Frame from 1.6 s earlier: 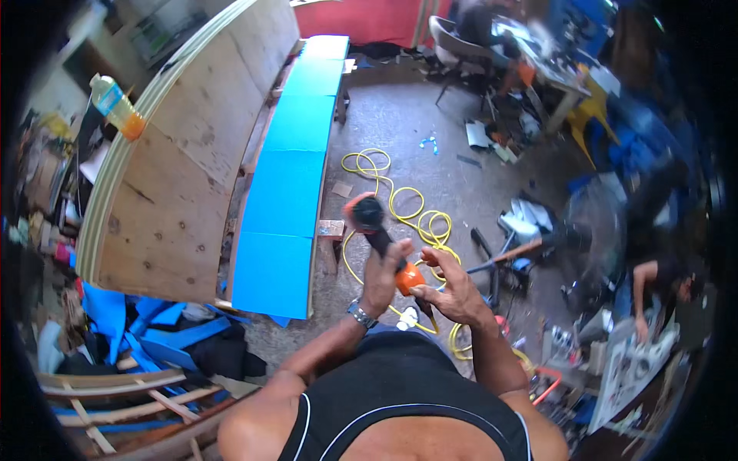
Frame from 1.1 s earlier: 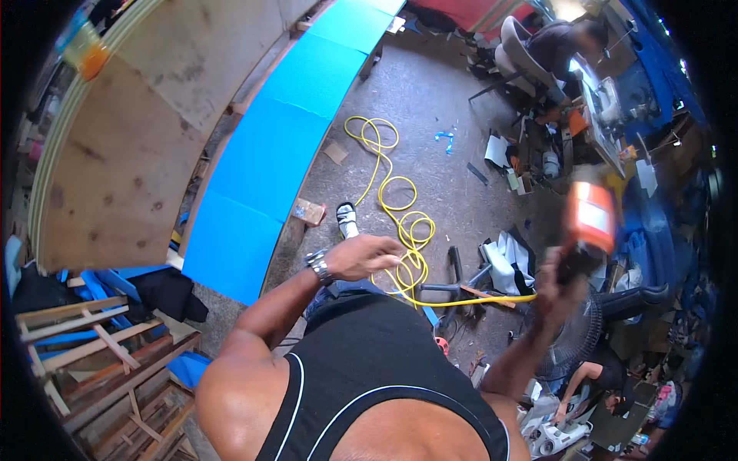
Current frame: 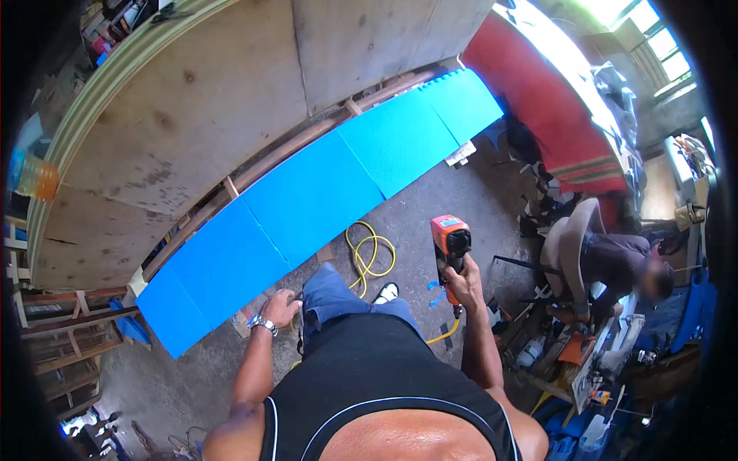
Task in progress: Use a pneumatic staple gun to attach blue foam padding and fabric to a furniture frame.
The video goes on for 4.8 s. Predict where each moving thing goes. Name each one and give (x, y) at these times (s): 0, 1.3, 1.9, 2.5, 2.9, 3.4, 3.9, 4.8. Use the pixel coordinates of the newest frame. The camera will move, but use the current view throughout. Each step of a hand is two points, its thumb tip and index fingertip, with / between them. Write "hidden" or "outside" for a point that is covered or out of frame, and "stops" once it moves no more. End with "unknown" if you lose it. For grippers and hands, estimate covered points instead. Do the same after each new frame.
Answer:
orange pneumatic staple gun with yellow air hose: (451, 248) (443, 95) (438, 95) (426, 97) (414, 101) (396, 107) (387, 109) (365, 118)
left hand: (299, 303)/(291, 293) (370, 165)/(350, 150) (371, 164)/(349, 149) (373, 160)/(351, 145) (374, 161)/(353, 146) (376, 159)/(354, 144) (377, 159)/(355, 145) (371, 154)/(352, 144)
right hand: (442, 263)/(447, 258) (437, 90)/(442, 101) (432, 93)/(437, 103) (418, 96)/(425, 105) (405, 102)/(414, 110) (389, 108)/(398, 116) (379, 112)/(390, 120) (358, 121)/(367, 127)

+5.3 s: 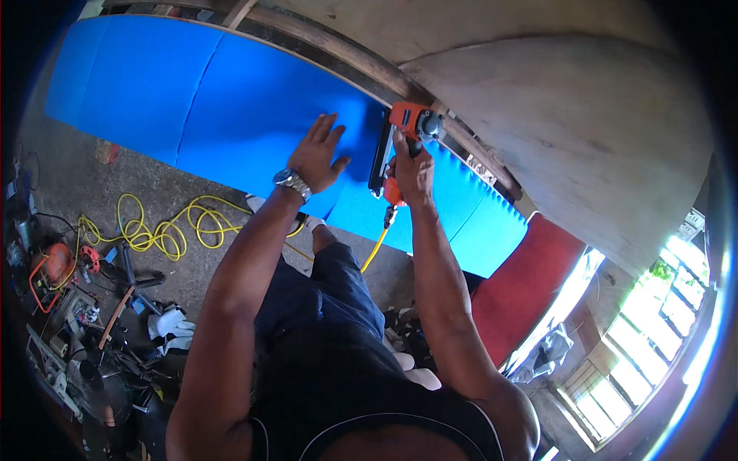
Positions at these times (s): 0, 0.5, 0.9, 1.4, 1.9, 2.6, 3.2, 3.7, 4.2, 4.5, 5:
orange pneumatic staple gun with yellow air hose: (406, 141) (386, 124) (363, 108) (345, 98) (326, 86) (299, 77) (262, 60) (251, 54) (243, 48) (221, 42) (203, 37)
left hand: (346, 159)/(342, 127) (252, 177)/(239, 146) (248, 181)/(234, 146) (251, 183)/(241, 149) (239, 184)/(226, 152) (217, 180)/(208, 150) (214, 180)/(211, 149) (204, 170)/(202, 140) (184, 154)/(182, 126) (145, 121)/(141, 95) (138, 120)/(136, 93)
right hand: (395, 133)/(397, 145) (374, 114)/(377, 129) (352, 98)/(357, 116) (331, 84)/(339, 104) (311, 75)/(320, 92) (283, 63)/(296, 84) (249, 48)/(261, 69) (238, 42)/(251, 61) (226, 38)/(242, 59) (207, 32)/(222, 52) (193, 28)/(206, 46)

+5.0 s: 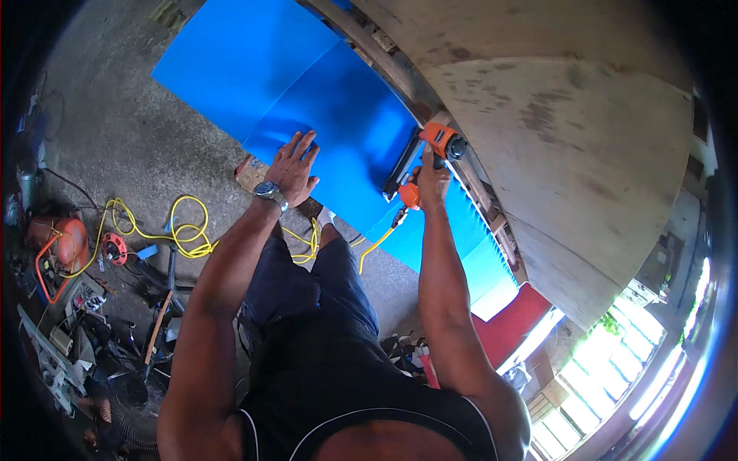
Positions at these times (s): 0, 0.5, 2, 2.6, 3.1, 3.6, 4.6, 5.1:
orange pneumatic staple gun with yellow air hose: (429, 158) (416, 145) (405, 115) (382, 93) (366, 78) (359, 63) (355, 62) (353, 54)
left hand: (312, 179)/(313, 147) (311, 179)/(312, 148) (290, 172)/(289, 140) (281, 169)/(283, 139) (270, 160)/(273, 130) (271, 160)/(273, 130) (258, 148)/(261, 119) (224, 87)/(215, 48)
right hand: (427, 145)/(421, 160) (413, 131)/(408, 146) (403, 103)/(401, 119) (373, 81)/(376, 101) (359, 62)/(364, 81) (350, 50)/(354, 71) (352, 46)/(354, 65) (344, 37)/(346, 59)

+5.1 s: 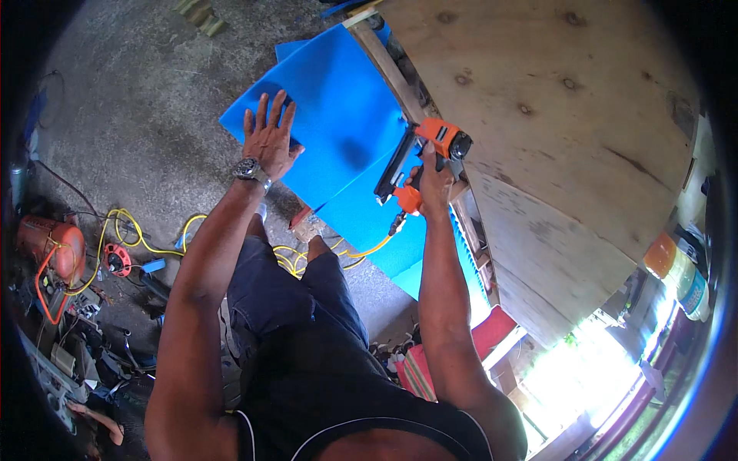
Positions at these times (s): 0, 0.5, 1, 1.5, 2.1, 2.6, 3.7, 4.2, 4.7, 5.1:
orange pneumatic staple gun with yellow air hose: (429, 157) (415, 138) (402, 112) (392, 96) (380, 71) (375, 59) (387, 162) (371, 252) (390, 92) (371, 65)
right hand: (427, 142)/(419, 155) (411, 121)/(405, 138) (400, 99)/(393, 118) (386, 80)/(382, 100) (373, 55)/(373, 76) (367, 43)/(367, 66) (374, 165)/(384, 183) (361, 251)/(362, 260) (386, 85)/(379, 103) (360, 55)/(363, 75)

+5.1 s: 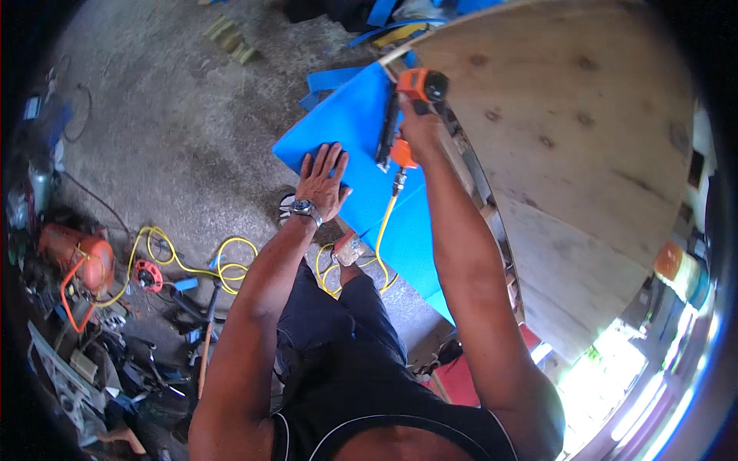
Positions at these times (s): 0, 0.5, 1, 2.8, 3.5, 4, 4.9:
orange pneumatic staple gun with yellow air hose: (412, 106) (393, 289) (336, 369) (372, 381) (433, 396) (486, 408) (506, 384)
left hand: (348, 193)/(347, 155) (328, 188)/(333, 140) (298, 189)/(291, 173) (466, 344)/(466, 337) (460, 353)/(458, 348) (496, 342)/(495, 340) (484, 357)/(482, 355)
right hand: (402, 97)/(405, 115) (390, 311)/(398, 299) (329, 368)/(326, 370) (380, 378)/(370, 374) (435, 397)/(429, 395) (481, 417)/(487, 407) (504, 383)/(506, 382)

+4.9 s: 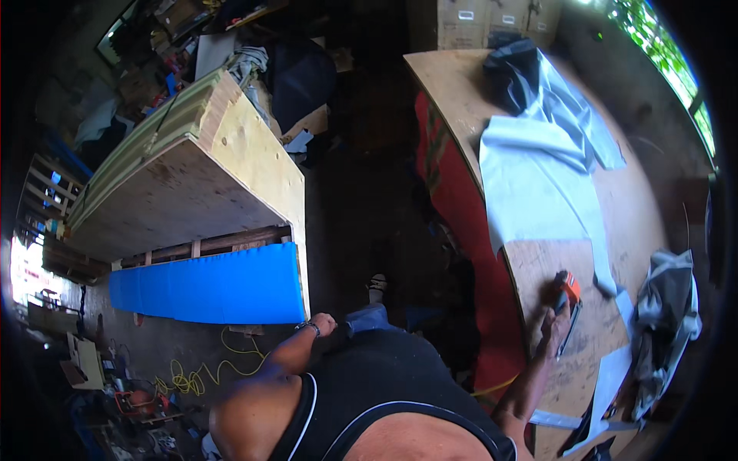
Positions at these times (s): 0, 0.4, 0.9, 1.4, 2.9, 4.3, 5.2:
orange and black staple gun without hose: hidden hidden hidden hidden (231, 20) (241, 26) (260, 64)
left hand: (336, 325)/(333, 325) (346, 291)/(343, 293) (339, 185)/(336, 188) (337, 199)/(335, 204) (299, 83)/(298, 92) (235, 26)/(230, 29) (256, 71)/(253, 72)
right hand: (552, 310)/(566, 298) (543, 198)/(541, 189) (377, 44)/(370, 16) outside (361, 40)/(363, 42) (359, 29)/(362, 33) (360, 40)/(362, 43)

